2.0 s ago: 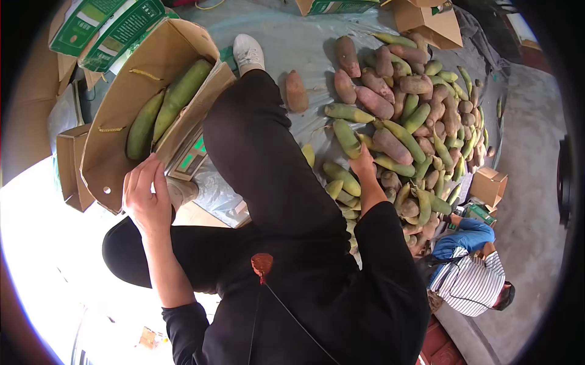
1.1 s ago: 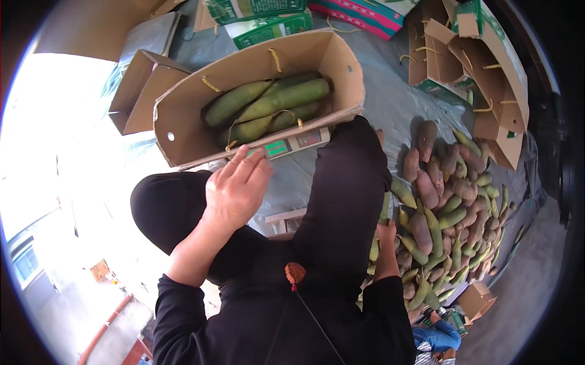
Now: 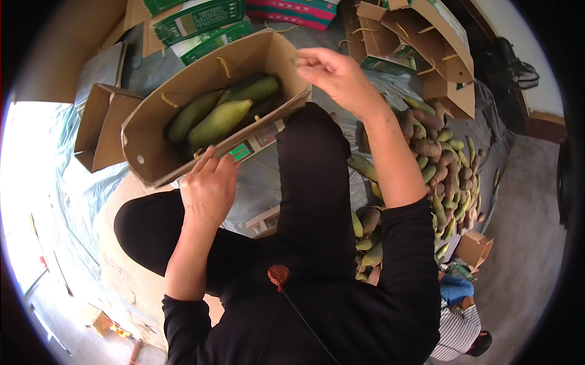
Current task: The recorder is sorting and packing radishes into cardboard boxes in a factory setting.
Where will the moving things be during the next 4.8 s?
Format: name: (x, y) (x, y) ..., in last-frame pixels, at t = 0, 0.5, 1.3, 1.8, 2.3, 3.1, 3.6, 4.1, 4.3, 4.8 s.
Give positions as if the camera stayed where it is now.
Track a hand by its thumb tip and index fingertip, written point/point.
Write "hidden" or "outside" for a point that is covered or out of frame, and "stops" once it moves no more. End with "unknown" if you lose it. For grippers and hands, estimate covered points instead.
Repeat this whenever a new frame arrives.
green radish: (363, 167) (363, 167) (371, 172) (391, 145) (352, 64) hidden hidden hidden hidden hidden
left hand: (234, 165)/(229, 159) (224, 158)/(220, 154) (226, 158)/(222, 149) (234, 157)/(228, 152) (233, 158)/(224, 161) (223, 152)/(220, 145) (215, 151)/(214, 142) (211, 158)/(206, 145) (186, 167)/(175, 143) (129, 162)/(125, 152)
right hand: (301, 71)/(298, 57) (353, 182)/(356, 180) (358, 171)/(356, 162) (381, 154)/(396, 143) (395, 70)/(409, 56) (355, 153)/(355, 154) (343, 196)/(344, 197) (344, 168)/(341, 171) (358, 122)/(355, 120) (308, 51)/(307, 51)

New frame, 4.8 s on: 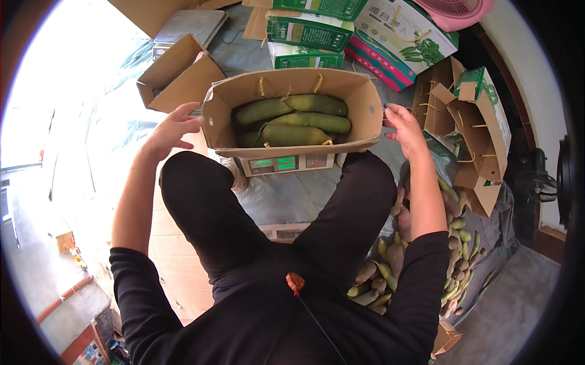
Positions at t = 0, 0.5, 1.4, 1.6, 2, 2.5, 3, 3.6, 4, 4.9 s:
open cardboard gift box with yellow rope handles: (292, 114) (296, 118) (265, 97) (237, 84) (186, 98) (160, 248) (195, 255) (195, 255) hidden hidden
green radish: (294, 136) (300, 135) hidden hidden hidden (179, 262) (169, 273) hidden hidden hidden
small plain brown cardboard box: (180, 78) (180, 78) (180, 78) (180, 78) (180, 78) (180, 78) (180, 78) (180, 78) (180, 78) (160, 88)
left hand: (202, 118)/(198, 108) (217, 117)/(218, 107) (189, 98)/(189, 98) (162, 100)/(162, 103) (116, 125)/(120, 131) (131, 244)/(135, 247) (131, 270)/(129, 268) (205, 221)/(200, 209) (215, 257)/(211, 250) (162, 114)/(156, 96)
right hand: (388, 109)/(385, 107) (374, 107)/(373, 104) (358, 83)/(356, 81) (329, 65)/(327, 62) (256, 80)/(258, 86) (181, 207)/(183, 207) (172, 174)/(171, 167) (429, 204)/(429, 197) (373, 236)/(369, 236) (348, 232)/(343, 233)

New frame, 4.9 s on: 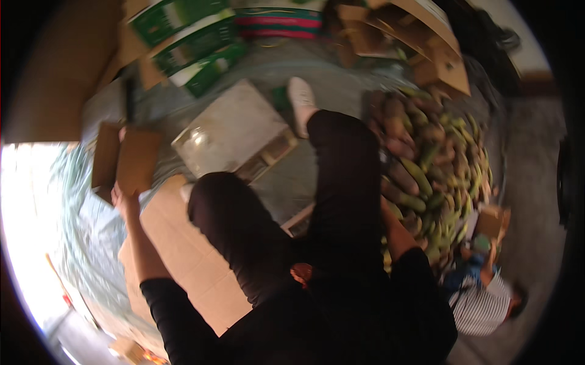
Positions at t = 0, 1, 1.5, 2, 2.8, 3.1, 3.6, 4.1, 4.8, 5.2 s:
green and white gift box with yellow rope handles: (420, 27) (420, 27) (429, 27) (418, 29) (232, 93) (231, 106) (233, 113) (232, 122) (227, 119) (230, 111)
green and white gift box with yellow rope handles: hidden (425, 39) (425, 39) (425, 39) (425, 39) (425, 39) (439, 90) (431, 90) (462, 105) (486, 122)
small plain brown cardboard box: (126, 162) (135, 141) stops
left hand: (143, 182)/(128, 170) (193, 140)/(189, 125) (199, 140)/(197, 123) (192, 131)/(190, 114) (227, 165)/(221, 131) (238, 175)/(236, 145) (238, 164)/(238, 147) stops
right hand: (368, 190)/(364, 193) (425, 37)/(420, 39) (437, 20)/(435, 19) (458, 41)/(455, 38) (286, 121)/(276, 108) (301, 120)/(294, 108) (414, 98)/(415, 91) (382, 83)/(396, 81) (439, 94)/(442, 95) (492, 152)/(492, 153)

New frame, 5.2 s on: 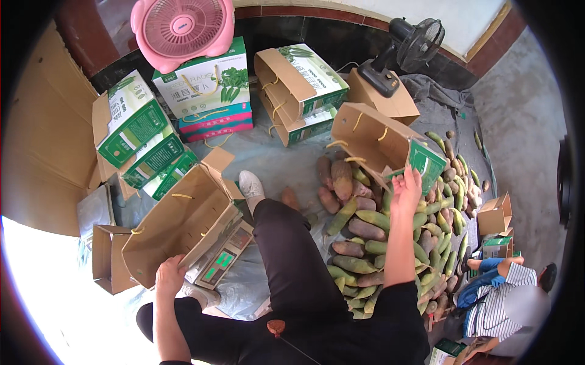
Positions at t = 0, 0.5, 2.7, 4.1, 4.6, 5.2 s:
green and white gift box with yellow rope handles: (183, 224) (182, 224) (180, 231) (210, 230) stops
green and white gift box with yellow rope handles: (386, 146) (380, 90) (271, 71) stops
left hand: (185, 269)/(183, 257) (186, 268)/(185, 257) (115, 284)/(112, 279) (125, 272)/(124, 272) (126, 273)/(125, 272) (128, 267)/(123, 270)
right hand: (409, 168)/(411, 167) (427, 158)/(426, 141) (234, 199)/(226, 191) (236, 182)/(238, 176) (233, 183)/(236, 177) (238, 182)/(238, 177)

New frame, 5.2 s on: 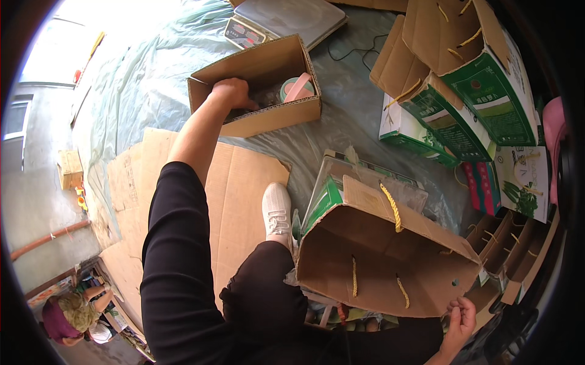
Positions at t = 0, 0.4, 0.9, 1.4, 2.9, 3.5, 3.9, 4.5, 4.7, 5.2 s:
green and white gift box with yellow rope handles: (386, 251) (385, 251) (381, 257) (377, 258) (376, 260) (381, 261) (396, 256) (407, 260) (408, 261) (418, 273)
left hand: (253, 109)/(241, 98) (262, 98)/(235, 95) (262, 93)/(234, 91) (261, 92)/(234, 92) (240, 108)/(237, 96) (229, 107)/(239, 95) (229, 98)/(237, 93) (221, 92)/(229, 84) (223, 91)/(230, 83) (212, 76)/(217, 64)
right hand: (457, 307)/(460, 299) (457, 309)/(460, 301) (455, 312)/(458, 305) (457, 314)/(459, 306) (451, 314)/(456, 305) (447, 315)/(454, 306) (446, 316)/(453, 306) (444, 316)/(451, 307) (443, 317)/(450, 308) (444, 321)/(448, 313)

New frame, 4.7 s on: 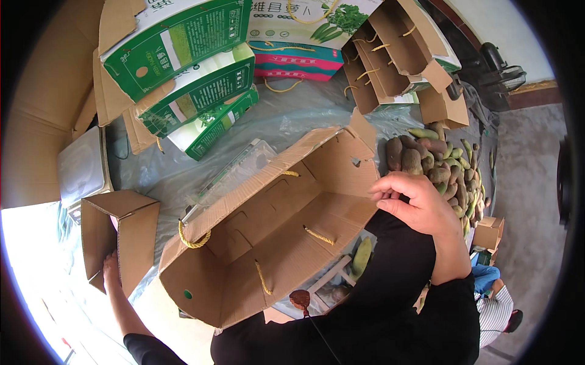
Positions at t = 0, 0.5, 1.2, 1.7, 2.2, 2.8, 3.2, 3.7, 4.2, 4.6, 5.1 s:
green and white gift box with yellow rope handles: (271, 226) (282, 228) (297, 225) (271, 205) (272, 214) (270, 220) (266, 220) (258, 222) (271, 228) stops
green radish: hidden hidden (447, 263) (447, 263) (434, 258) (454, 204) (241, 238) (294, 249) stops
green radish: hidden hidden hidden (420, 242) (420, 242) (420, 242) (420, 242) (420, 242) (421, 245) (416, 243) (409, 222)
left hand: (118, 256)/(115, 246) (97, 264)/(91, 256) (269, 301)/(262, 262) (261, 270)/(251, 255) (275, 267)/(265, 254) (279, 268)/(270, 259) (270, 265)/(260, 254) (267, 270)/(257, 256) (276, 268)/(266, 256) (278, 270)/(268, 258) (288, 272)/(280, 266)
right hand: (382, 204)/(375, 191) (387, 206)/(380, 195) (462, 190)/(459, 177) (415, 243)/(416, 235) (433, 260)/(431, 249) (449, 210)/(464, 189) (239, 253)/(224, 242) (345, 254)/(338, 232) (412, 250)/(416, 242) (397, 261)/(402, 247) (421, 239)/(428, 223)

